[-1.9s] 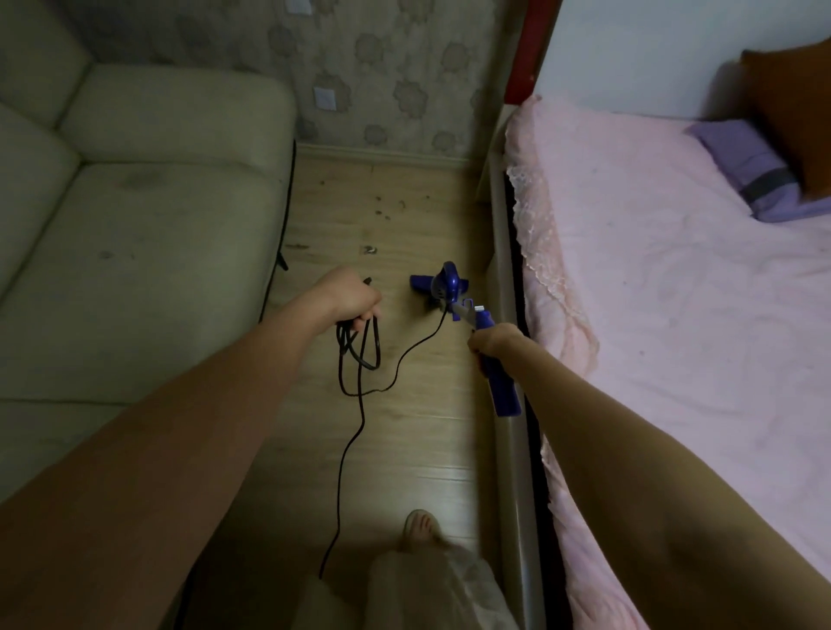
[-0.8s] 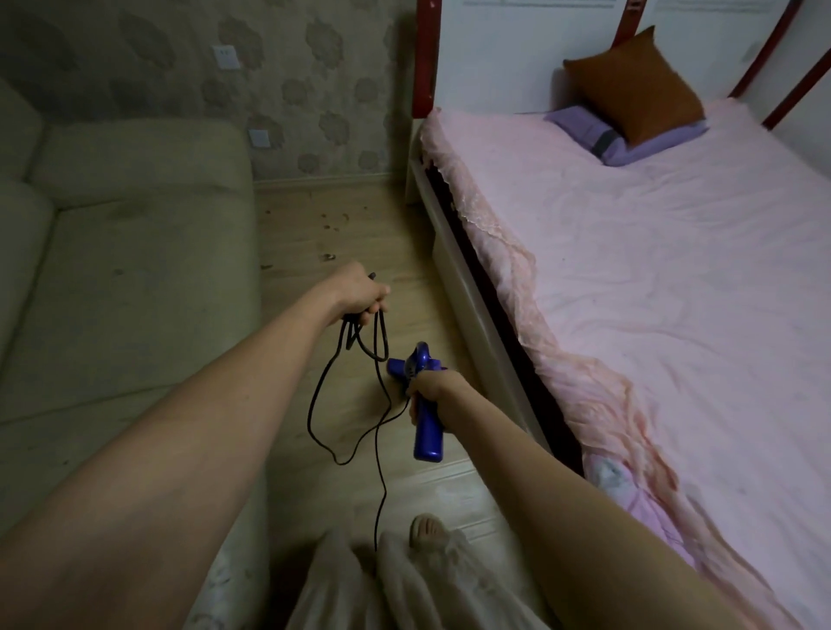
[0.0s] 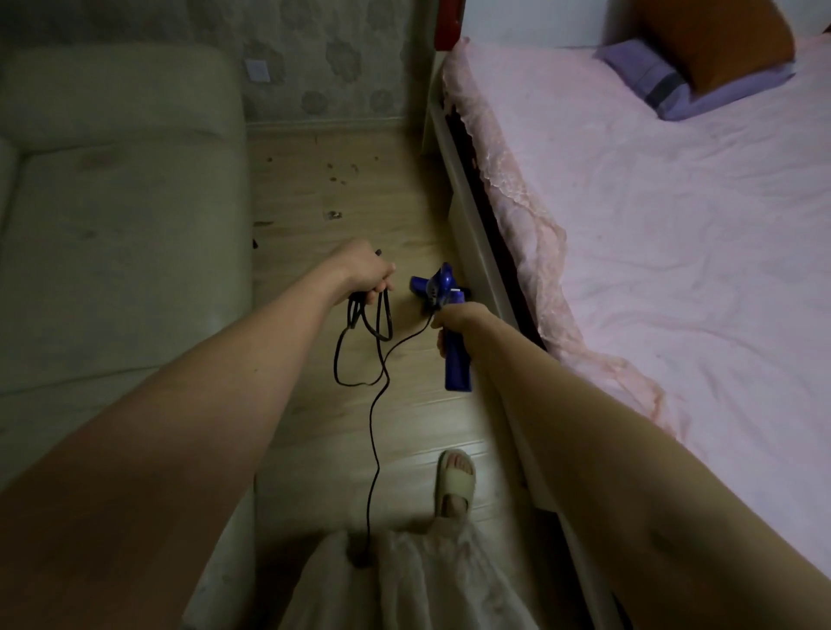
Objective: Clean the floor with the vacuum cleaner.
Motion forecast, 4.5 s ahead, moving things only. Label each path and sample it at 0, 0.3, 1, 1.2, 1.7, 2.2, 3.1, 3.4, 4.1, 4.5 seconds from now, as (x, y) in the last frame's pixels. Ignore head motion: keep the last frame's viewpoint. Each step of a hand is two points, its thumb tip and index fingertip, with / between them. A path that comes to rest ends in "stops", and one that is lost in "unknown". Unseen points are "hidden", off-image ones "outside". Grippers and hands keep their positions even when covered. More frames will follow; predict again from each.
blue stick vacuum cleaner: (449, 300) (490, 275) (516, 178) (504, 179) (450, 210) (391, 241) (343, 167) (354, 166) (425, 221) (398, 238)
black power cord: (366, 329) (424, 284) (459, 200) (447, 208) (397, 223) (347, 277) (337, 213) (336, 208) (363, 268) (368, 293)
left hand: (392, 263)/(394, 281) (447, 224)/(448, 242) (461, 154)/(466, 172) (447, 165)/(450, 184) (398, 167)/(407, 183) (340, 200)/(350, 218) (314, 180)/(332, 193) (304, 175)/(324, 177) (336, 194)/(347, 219) (342, 236)/(351, 250)
right hand: (432, 327)/(445, 323) (489, 311)/(491, 307) (508, 203)/(520, 208) (491, 211)/(504, 205) (448, 236)/(445, 228) (414, 268)/(410, 265) (360, 196)/(360, 193) (379, 185)/(378, 188) (426, 222)/(423, 217) (406, 269)/(407, 263)

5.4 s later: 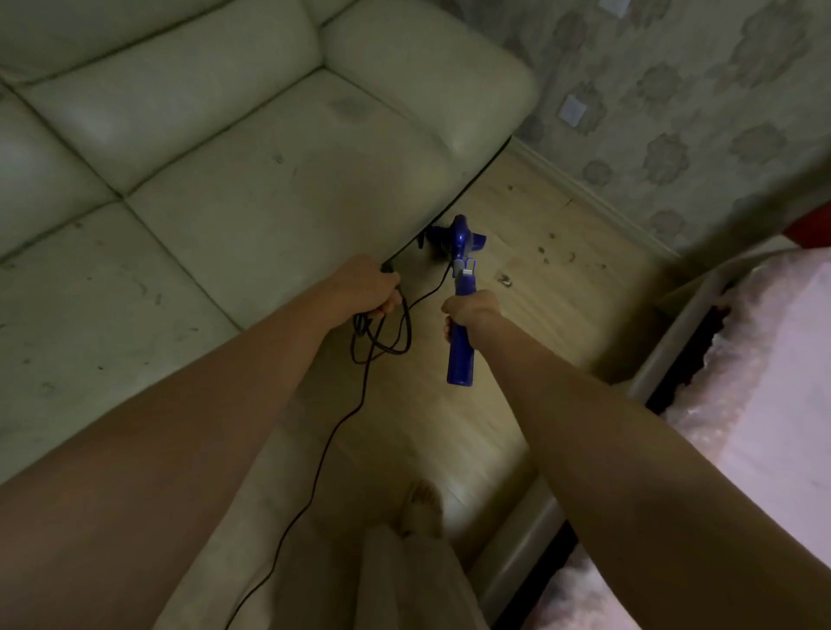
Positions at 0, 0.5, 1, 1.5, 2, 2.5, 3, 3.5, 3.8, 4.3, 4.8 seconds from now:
blue stick vacuum cleaner: (464, 274) (495, 240) (505, 301) (436, 415) (409, 368) (497, 275) (562, 226) (559, 266) (545, 314) (563, 256) (618, 157)
black power cord: (378, 333) (416, 299) (394, 309) (316, 406) (309, 390) (393, 291) (452, 236) (480, 238) (444, 262) (484, 219) (564, 137)
left hand: (394, 273)/(394, 305) (426, 245)/(427, 271) (422, 245)/(417, 269) (371, 316)/(366, 351) (347, 324)/(349, 339) (425, 233)/(422, 255) (479, 182)/(472, 211) (517, 174)/(512, 195) (499, 188)/(488, 215) (531, 152)/(517, 183) (607, 81)/(589, 111)
right hand: (443, 315)/(455, 309) (494, 280)/(499, 279) (525, 345)/(526, 347) (416, 448)/(434, 428) (378, 369)/(402, 366) (469, 304)/(476, 302) (552, 268)/(556, 267) (560, 311)/(563, 306) (549, 357)/(554, 359) (560, 294)/(563, 292) (613, 190)/(614, 190)

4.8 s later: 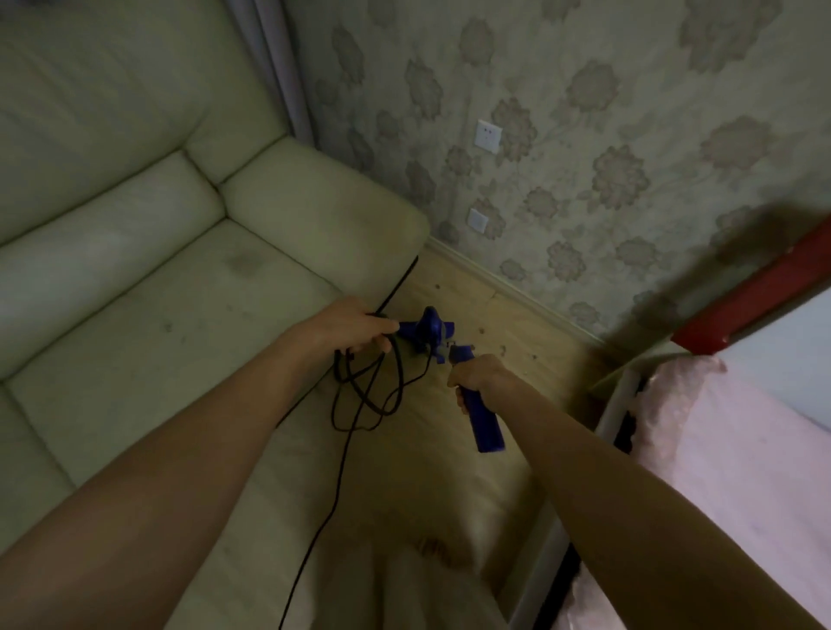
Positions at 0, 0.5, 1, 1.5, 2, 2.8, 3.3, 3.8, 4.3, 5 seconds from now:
blue stick vacuum cleaner: (453, 352) (442, 346) (433, 344) (448, 293) (461, 239) (450, 322) (437, 358) (456, 269) (460, 238) (455, 326)
black power cord: (364, 383) (326, 391) (337, 345) (375, 284) (391, 257) (359, 318) (338, 348) (375, 293) (370, 283) (367, 333)
left hand: (400, 321)/(388, 350) (379, 342)/(352, 367) (371, 313)/(369, 315) (398, 214)/(405, 228) (399, 207)/(403, 219) (391, 259)/(388, 270) (381, 285)/(381, 293) (395, 235)/(401, 251) (380, 235)/(385, 249) (392, 270)/(402, 280)
right hand: (452, 388)/(454, 385) (449, 381)/(452, 379) (442, 356)/(444, 357) (428, 317)/(441, 318) (456, 267)/(460, 267) (458, 350)/(456, 349) (448, 389)/(446, 387) (455, 298)/(459, 295) (460, 271)/(461, 268) (470, 352)/(468, 354)

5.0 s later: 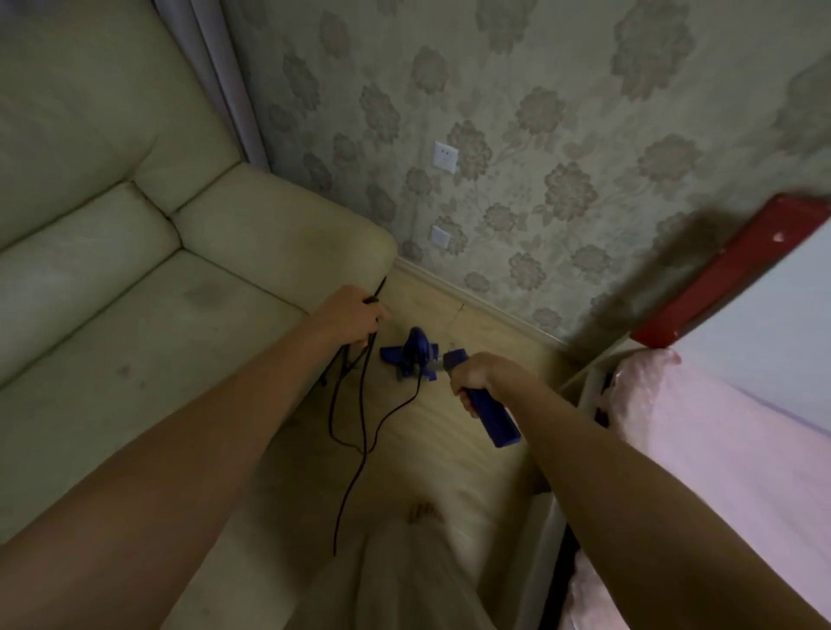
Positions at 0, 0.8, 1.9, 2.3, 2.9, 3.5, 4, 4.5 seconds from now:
blue stick vacuum cleaner: (443, 364) (427, 440) (468, 317) (459, 335) (414, 484) (409, 500) (478, 420) (535, 353)
black power cord: (352, 378) (341, 427) (388, 346) (370, 352) (325, 427) (330, 458) (398, 403) (439, 355)
left hand: (377, 311)/(387, 319) (380, 357)/(392, 365) (406, 294)/(412, 304) (396, 295)/(403, 306) (381, 365)/(390, 380) (385, 397)/(396, 413) (444, 359)/(450, 371) (471, 319)/(474, 330)
right hand: (460, 391)/(458, 393) (424, 463)/(428, 450) (472, 356)/(478, 353) (475, 366)/(475, 366) (429, 514)/(436, 526) (376, 517)/(397, 517) (455, 445)/(466, 446) (516, 377)/(526, 377)

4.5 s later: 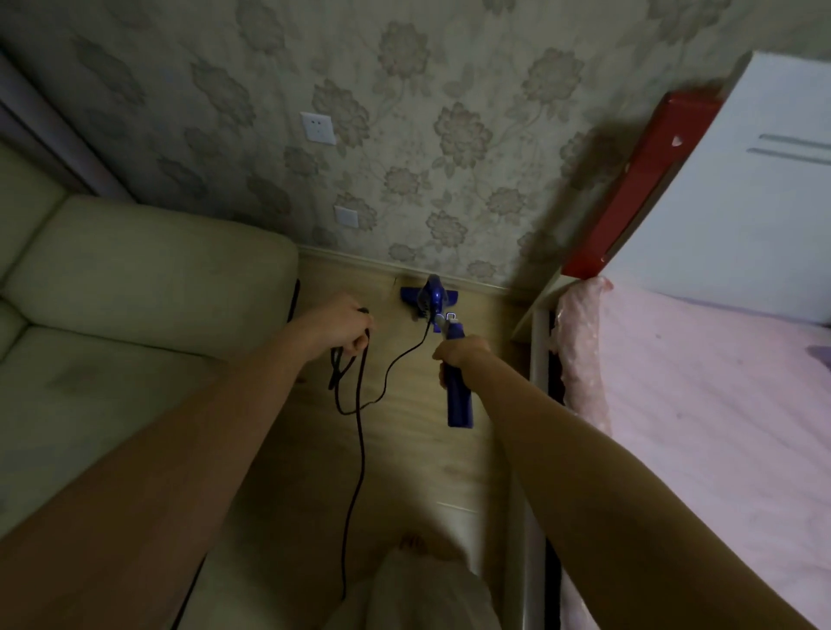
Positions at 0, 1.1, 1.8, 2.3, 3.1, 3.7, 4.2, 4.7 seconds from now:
blue stick vacuum cleaner: (449, 329) (382, 521) (389, 445) (468, 318) (449, 335) (425, 461) (428, 359) (433, 253)
black power cord: (347, 374) (263, 497) (274, 461) (356, 358) (334, 370) (315, 433) (343, 385) (355, 304)
left hand: (368, 322)/(376, 332) (296, 418)/(312, 436) (308, 393)/(318, 402) (374, 307)/(381, 321) (343, 316)/(355, 326) (342, 362)/(348, 373) (367, 324)/(372, 339) (359, 264)/(363, 267)
right hand: (439, 360)/(448, 357) (377, 540)/(396, 513) (364, 467)/(379, 454) (451, 349)/(459, 341) (433, 368)/(437, 355) (438, 486)/(428, 478) (411, 384)/(411, 376) (410, 270)/(414, 266)

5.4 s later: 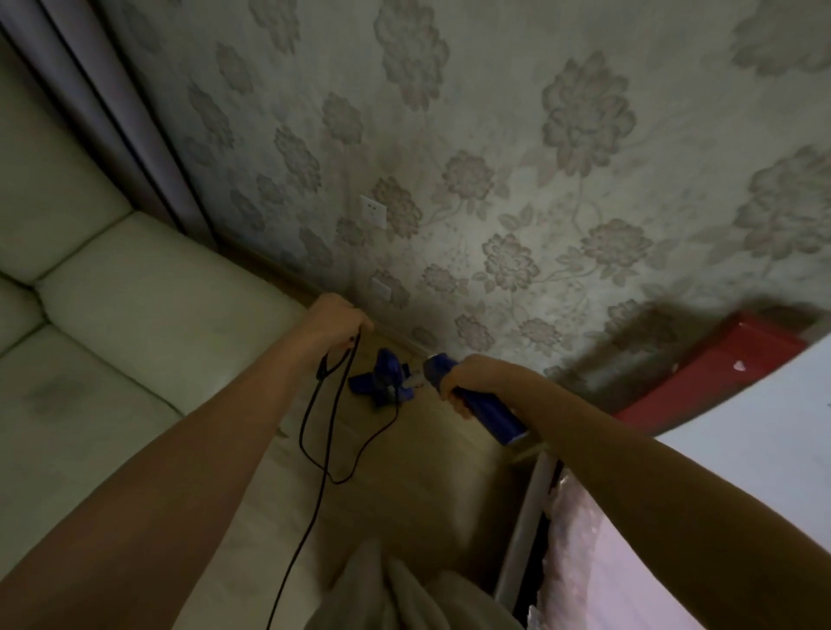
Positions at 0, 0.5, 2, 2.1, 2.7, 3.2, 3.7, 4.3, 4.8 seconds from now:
blue stick vacuum cleaner: (426, 377) (452, 302) (307, 172) (296, 166) (331, 201) (373, 230) (326, 199) (272, 167) (238, 168)
black power cord: (330, 382) (377, 322) (281, 221) (280, 219) (299, 235) (325, 261) (283, 226) (246, 215) (245, 218)
left hand: (363, 324)/(368, 323) (396, 251)/(392, 269) (262, 166)/(282, 179) (255, 162)/(277, 176) (272, 171)/(298, 193) (299, 176)/(321, 195) (263, 171)/(283, 188) (225, 160)/(238, 171) (219, 178)/(234, 185)
right hand: (445, 394)/(449, 398) (490, 325)/(498, 323) (318, 186)/(316, 189) (304, 175)/(302, 179) (349, 212)/(343, 218) (388, 244)/(392, 244) (339, 212)/(340, 215) (282, 179)/(286, 184) (250, 184)/(251, 187)

